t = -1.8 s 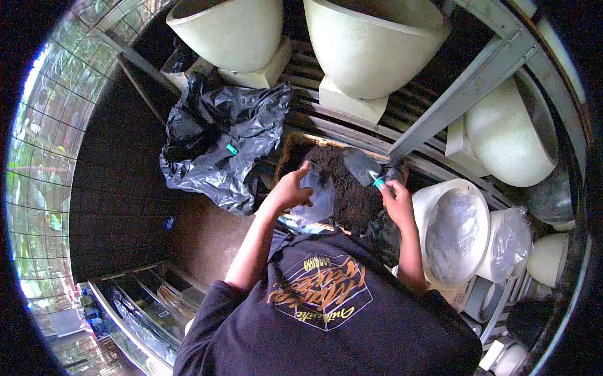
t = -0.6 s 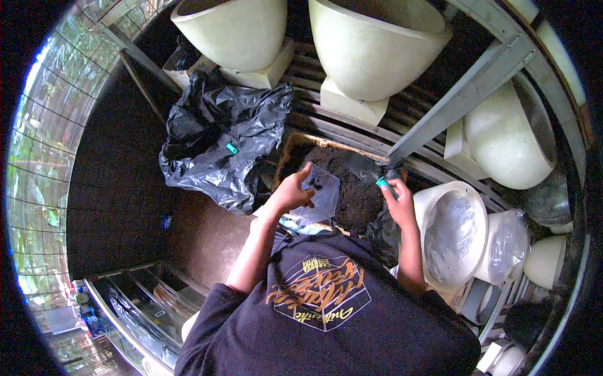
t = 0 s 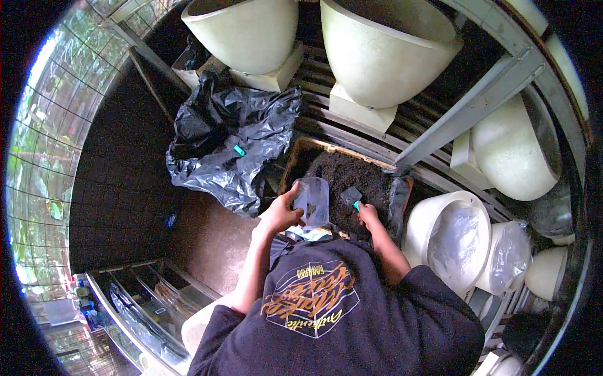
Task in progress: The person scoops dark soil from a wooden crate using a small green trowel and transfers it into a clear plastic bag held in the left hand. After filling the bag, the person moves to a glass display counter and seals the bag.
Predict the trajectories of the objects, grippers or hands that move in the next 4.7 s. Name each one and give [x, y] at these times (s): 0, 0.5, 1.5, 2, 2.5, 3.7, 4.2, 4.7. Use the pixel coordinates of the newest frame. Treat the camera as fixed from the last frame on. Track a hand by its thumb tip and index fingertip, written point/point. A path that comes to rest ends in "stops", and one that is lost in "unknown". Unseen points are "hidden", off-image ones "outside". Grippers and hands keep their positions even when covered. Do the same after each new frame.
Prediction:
small trowel with green handle: [355, 200] [372, 191] [358, 199] [372, 180] [358, 205] [358, 206] [373, 198] [379, 194]
clear plastic bag: [312, 202] [325, 201] [306, 203] [319, 201] [302, 202] [310, 199] [316, 199] [318, 198]
left hand: [299, 211]/[297, 184] [313, 210]/[311, 182] [294, 211]/[290, 181] [307, 199]/[307, 169] [289, 215]/[287, 185] [298, 208]/[296, 179] [304, 207]/[303, 179] [305, 204]/[305, 175]
right hand: [358, 201]/[358, 209] [381, 201]/[382, 203] [366, 203]/[366, 209] [384, 190]/[385, 189] [363, 207]/[364, 214] [363, 208]/[367, 215] [383, 205]/[382, 209] [387, 198]/[389, 203]

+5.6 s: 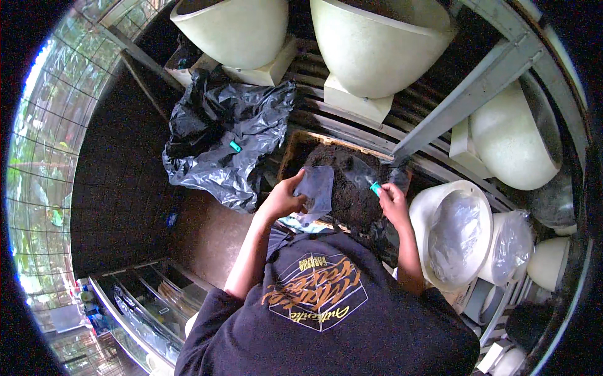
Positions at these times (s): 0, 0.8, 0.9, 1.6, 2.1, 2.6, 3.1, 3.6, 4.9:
small trowel with green handle: [367, 180] [357, 194] [359, 195] [378, 178] [352, 196] [369, 182] [358, 191] stops
left hand: [304, 198]/[303, 170] [291, 207]/[291, 179] [292, 206]/[292, 178] [305, 196]/[308, 166] [292, 205]/[292, 176] [306, 198]/[308, 170] [294, 203]/[293, 174] stops
right hand: [379, 190]/[380, 192] [363, 195]/[363, 201] [364, 196]/[365, 202] [389, 188]/[390, 189] [356, 197]/[358, 204] [382, 191]/[382, 190] [364, 192]/[367, 200] [368, 193]/[368, 197] [370, 196]/[369, 200]

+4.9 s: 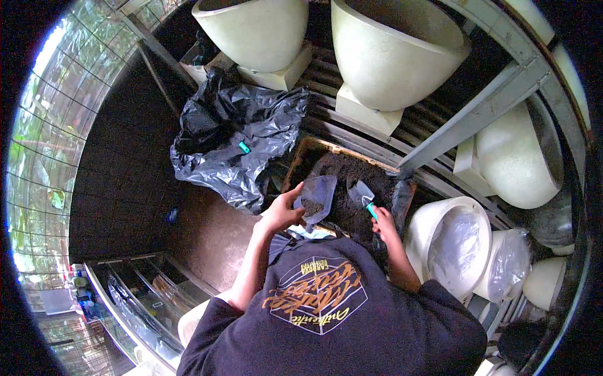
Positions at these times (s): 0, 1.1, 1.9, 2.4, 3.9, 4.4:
small trowel with green handle: [366, 199] [358, 203] [378, 193] [354, 176] [369, 181] [364, 171]
left hand: [302, 210]/[303, 182] [302, 211]/[301, 183] [305, 207]/[306, 179] [299, 213]/[298, 186] [292, 213]/[290, 186] [289, 217]/[286, 190]
right hand: [374, 206]/[374, 210] [365, 205]/[366, 212] [383, 196]/[388, 197] [360, 178]/[364, 171] [372, 185]/[379, 182] [365, 174]/[369, 165]

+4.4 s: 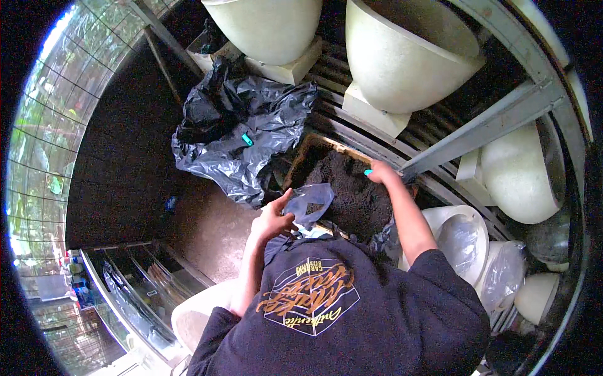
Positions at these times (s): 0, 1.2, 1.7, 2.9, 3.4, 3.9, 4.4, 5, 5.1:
small trowel with green handle: [367, 172] [366, 166] [372, 177] [349, 166] [343, 180] [344, 168] [350, 162] [364, 197] [375, 196]
right hand: [367, 174]/[371, 166] [369, 171]/[373, 164] [371, 183]/[378, 173] [354, 168]/[353, 155] [348, 185]/[353, 171] [349, 174]/[350, 162] [353, 169]/[357, 160] [370, 203]/[375, 199] [379, 202]/[384, 202]

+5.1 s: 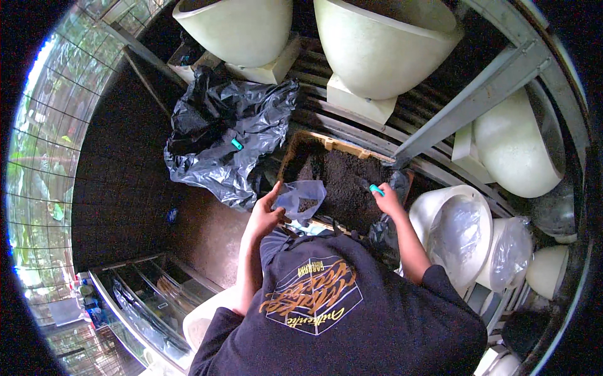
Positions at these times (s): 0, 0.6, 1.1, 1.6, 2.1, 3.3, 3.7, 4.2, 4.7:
small trowel with green handle: [369, 186] [359, 197] [385, 203] [354, 183] [363, 200] [360, 206] [370, 208] [371, 178] [351, 206]
left hand: [282, 211]/[281, 182] [276, 207]/[278, 193] [286, 213]/[291, 190] [292, 198]/[291, 173] [283, 207]/[286, 182] [277, 209]/[277, 184] [281, 210]/[283, 184] [292, 198]/[295, 174] [279, 211]/[279, 186]
right hand: [374, 191]/[379, 191] [362, 198]/[364, 208] [396, 206]/[393, 215] [372, 189]/[375, 191] [367, 200]/[370, 210] [362, 207]/[365, 216] [378, 206]/[378, 214] [389, 188]/[388, 195] [354, 205]/[355, 213]

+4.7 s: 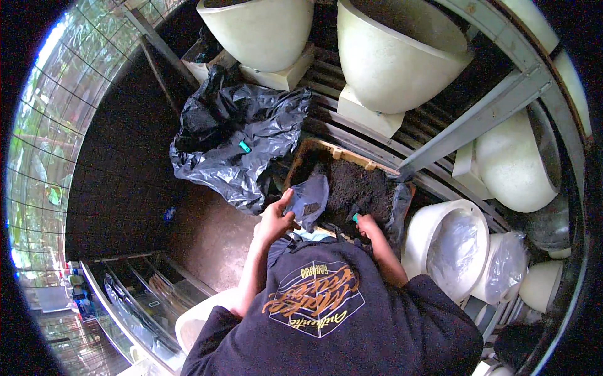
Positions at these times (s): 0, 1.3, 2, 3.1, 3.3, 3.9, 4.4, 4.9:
small trowel with green handle: [354, 215] [357, 212] [381, 193] [391, 206] [381, 196] [364, 217] [380, 197] [373, 214]
clear plastic bag: [308, 200] [307, 199] [325, 196] [324, 196] [332, 197] [314, 198] [327, 196] [322, 197]
left hand: [288, 214]/[290, 190] [291, 213]/[291, 189] [308, 201]/[311, 177] [309, 205]/[312, 181] [320, 199]/[323, 176] [294, 211]/[296, 187] [313, 205]/[316, 181] [307, 203]/[310, 179]
right hand: [357, 215]/[358, 223] [360, 215]/[362, 224] [390, 203]/[393, 202] [397, 213]/[399, 218] [394, 206]/[395, 206] [365, 217]/[368, 224] [390, 208]/[392, 208] [376, 215]/[381, 221]

